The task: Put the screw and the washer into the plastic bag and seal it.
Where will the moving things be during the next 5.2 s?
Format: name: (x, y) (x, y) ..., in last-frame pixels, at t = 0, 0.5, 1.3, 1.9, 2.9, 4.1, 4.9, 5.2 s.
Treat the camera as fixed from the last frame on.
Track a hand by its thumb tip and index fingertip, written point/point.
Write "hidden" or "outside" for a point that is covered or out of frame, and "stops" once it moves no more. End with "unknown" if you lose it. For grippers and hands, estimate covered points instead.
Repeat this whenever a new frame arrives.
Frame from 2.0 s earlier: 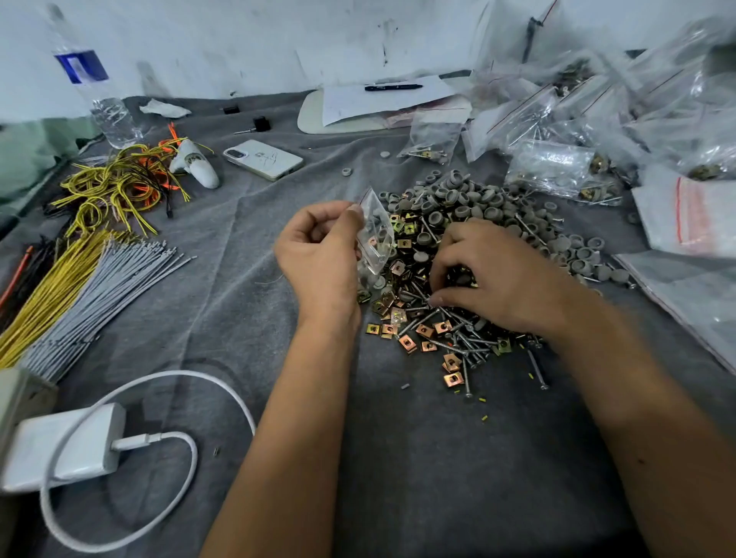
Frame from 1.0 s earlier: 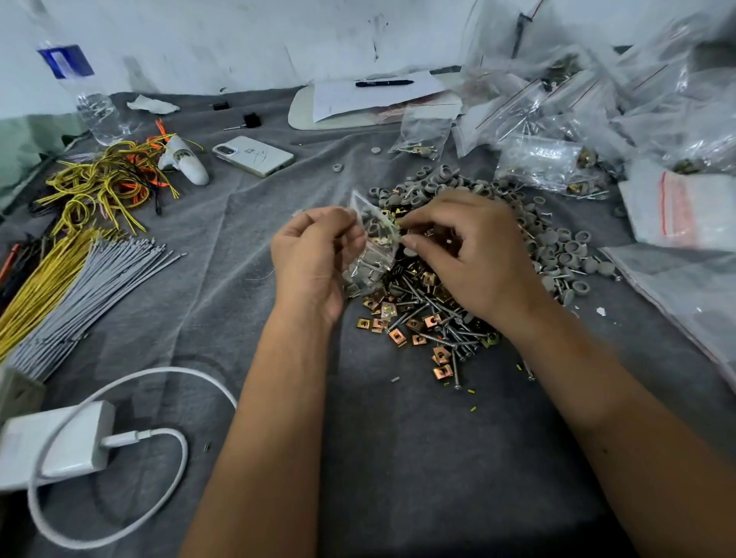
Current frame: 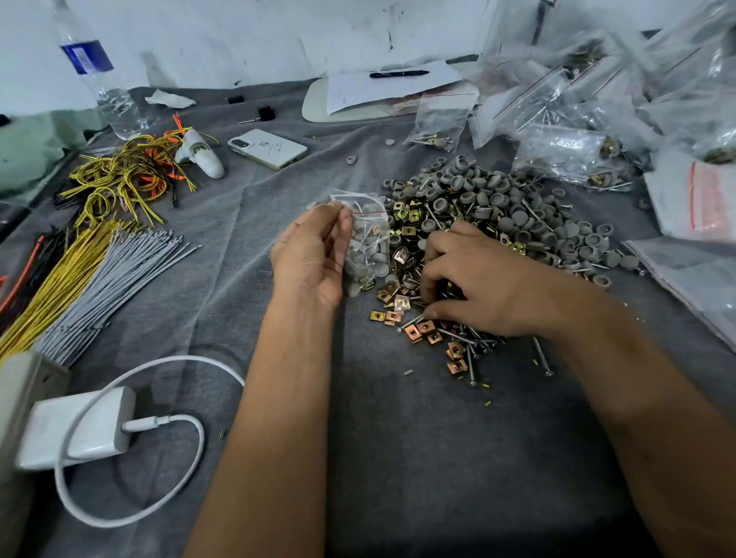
clear zip bag filled with screws and washers: (365, 242) (386, 233) (392, 236) (392, 251) (380, 248) (402, 273) (360, 243) (361, 240)
left hand: (347, 210)/(342, 212) (381, 214)/(370, 209) (366, 206)/(366, 203) (382, 185)/(379, 236) (347, 211)/(341, 207) (399, 229)/(404, 216) (330, 199)/(328, 185) (331, 198)/(328, 184)
right hand: (413, 317)/(422, 306) (426, 229)/(426, 223) (426, 224)/(429, 219) (422, 221)/(416, 216) (409, 310)/(405, 285) (417, 252)/(417, 242) (384, 322)/(371, 304) (388, 283)/(388, 282)

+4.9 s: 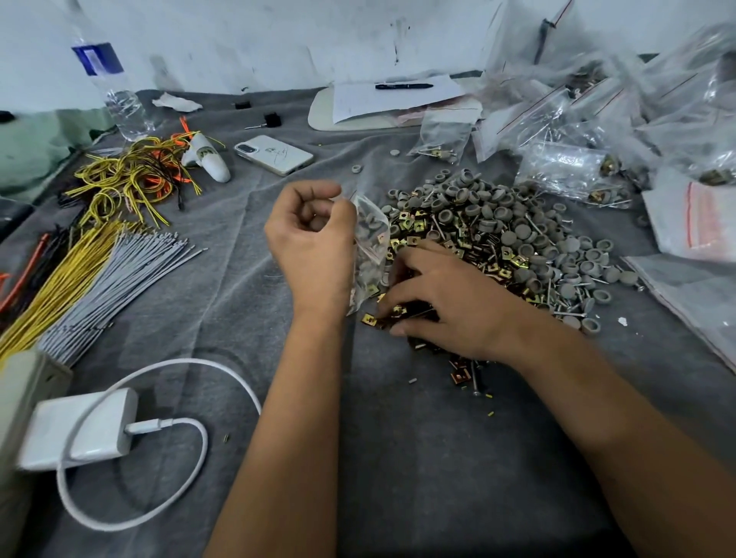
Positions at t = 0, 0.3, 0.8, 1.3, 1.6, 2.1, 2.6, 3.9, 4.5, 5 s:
clear zip bag filled with screws and washers: (368, 251) (369, 248) (373, 247) (372, 248) (378, 250) (406, 272) (379, 246) (405, 271) (366, 245) (391, 247)
left hand: (340, 207)/(339, 193) (341, 207)/(339, 193) (347, 208)/(343, 195) (346, 208)/(343, 196) (358, 212)/(355, 201) (396, 226)/(397, 218) (355, 206)/(353, 197) (396, 227)/(396, 220) (339, 211)/(338, 203) (374, 215)/(372, 210)
right hand: (388, 330)/(376, 312) (394, 292)/(393, 291) (395, 297)/(398, 279) (388, 279)/(402, 289) (405, 251)/(413, 264) (419, 258)/(414, 246) (404, 279)/(416, 276) (422, 260)/(417, 247) (459, 262)/(424, 252) (435, 237)/(443, 219)

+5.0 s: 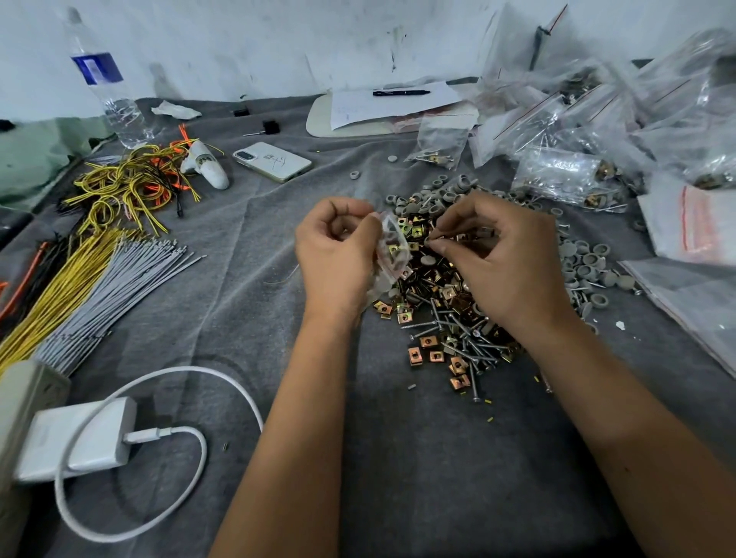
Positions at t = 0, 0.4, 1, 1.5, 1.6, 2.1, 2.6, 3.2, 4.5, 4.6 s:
clear zip bag filled with screws and washers: (389, 253) (416, 273) (407, 259) (391, 251) (392, 252) (394, 252) (415, 274) (398, 245) (427, 267) (426, 273)
left hand: (371, 222)/(370, 217) (402, 232)/(401, 227) (390, 219)/(388, 217) (371, 216)/(368, 214) (373, 217)/(371, 215) (377, 218)/(374, 215) (404, 234)/(405, 229) (364, 202)/(364, 207) (381, 211)/(396, 231) (377, 210)/(392, 231)
right hand: (432, 243)/(440, 226) (424, 256)/(428, 240) (429, 246)/(431, 231) (431, 307)/(426, 283) (428, 308)/(429, 285) (432, 252)/(437, 242) (429, 262)/(421, 238) (423, 249)/(422, 241) (446, 237)/(449, 253) (439, 246)/(444, 261)

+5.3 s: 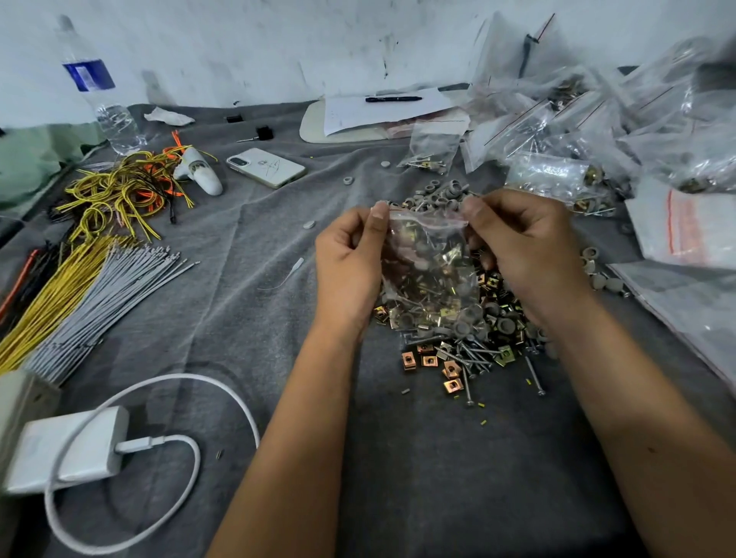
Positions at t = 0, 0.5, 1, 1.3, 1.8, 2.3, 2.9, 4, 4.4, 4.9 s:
clear zip bag filled with screws and washers: (428, 274) (432, 270) (433, 271) (432, 287) (437, 292) (439, 290) (441, 286) (440, 272) (439, 273) (437, 287)
left hand: (384, 207)/(396, 233) (434, 248)/(417, 227) (433, 254)/(411, 228) (427, 229)/(410, 217) (428, 244)/(421, 245) (426, 246)/(421, 247) (426, 245)/(420, 250) (404, 232)/(403, 241) (403, 230)/(402, 235) (421, 248)/(412, 254)
right hand: (468, 197)/(458, 209) (468, 199)/(466, 207) (468, 197)/(457, 215) (445, 225)/(448, 232) (433, 236)/(437, 237) (438, 238)/(436, 238) (450, 225)/(451, 228) (481, 200)/(476, 209) (461, 209)/(458, 210) (444, 227)/(440, 226)

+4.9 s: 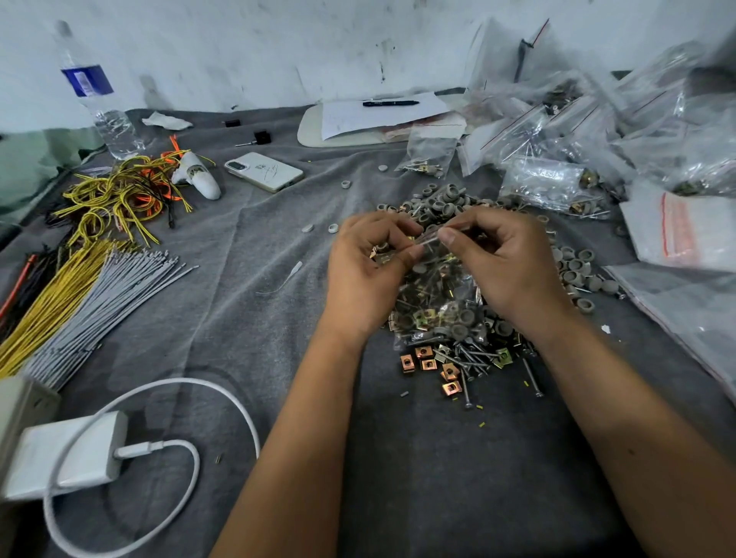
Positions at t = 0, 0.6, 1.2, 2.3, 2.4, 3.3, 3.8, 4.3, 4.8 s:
clear zip bag filled with screws and washers: (435, 290) (435, 281) (436, 293) (580, 184) (570, 179) (551, 187) stops
clear zip bag with red strip: hidden hidden hidden (690, 356) (690, 356) outside (485, 217) (354, 214) (375, 216)
left hand: (419, 251)/(410, 257) (415, 240)/(410, 241) (424, 244)/(415, 252) (571, 183)/(572, 160) (575, 200)/(575, 187) (662, 269)/(679, 277) (471, 218)/(471, 209) (354, 214)/(338, 233) (371, 243)/(398, 255)
right hand: (442, 231)/(438, 229) (456, 216)/(451, 214) (435, 234)/(429, 232) (590, 163)/(609, 166) (632, 173)/(639, 168) outside (517, 257)/(531, 228) (401, 233)/(407, 231) (402, 247)/(417, 262)

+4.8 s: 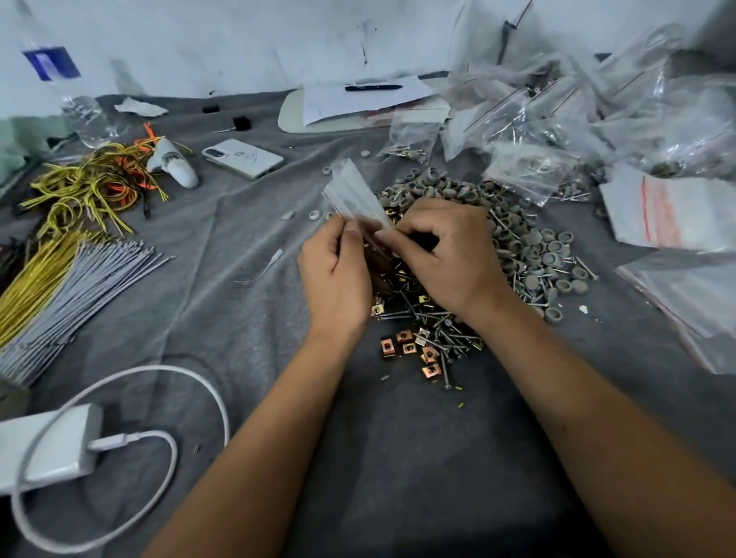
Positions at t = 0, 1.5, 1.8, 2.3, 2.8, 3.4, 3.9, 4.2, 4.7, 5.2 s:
clear zip bag with red strip: (354, 201) (372, 192) (373, 193) (360, 204) (365, 208) (301, 198) (361, 246) (373, 255) (365, 249) (368, 251)
left hand: (350, 228)/(377, 239) (381, 221)/(388, 228) (375, 225)/(387, 230) (385, 235)/(392, 238) (380, 232)/(370, 248) (278, 208)/(273, 206) (344, 237)/(348, 240) (363, 237)/(365, 238) (346, 229)/(348, 230) (349, 234)/(352, 234)
right hand: (381, 231)/(397, 247) (393, 231)/(389, 233) (393, 230)/(393, 236) (390, 220)/(399, 238) (400, 235)/(406, 226) (374, 325)/(388, 305) (387, 251)/(387, 256) (387, 247)/(382, 237) (386, 236)/(393, 228) (378, 292)/(385, 287)

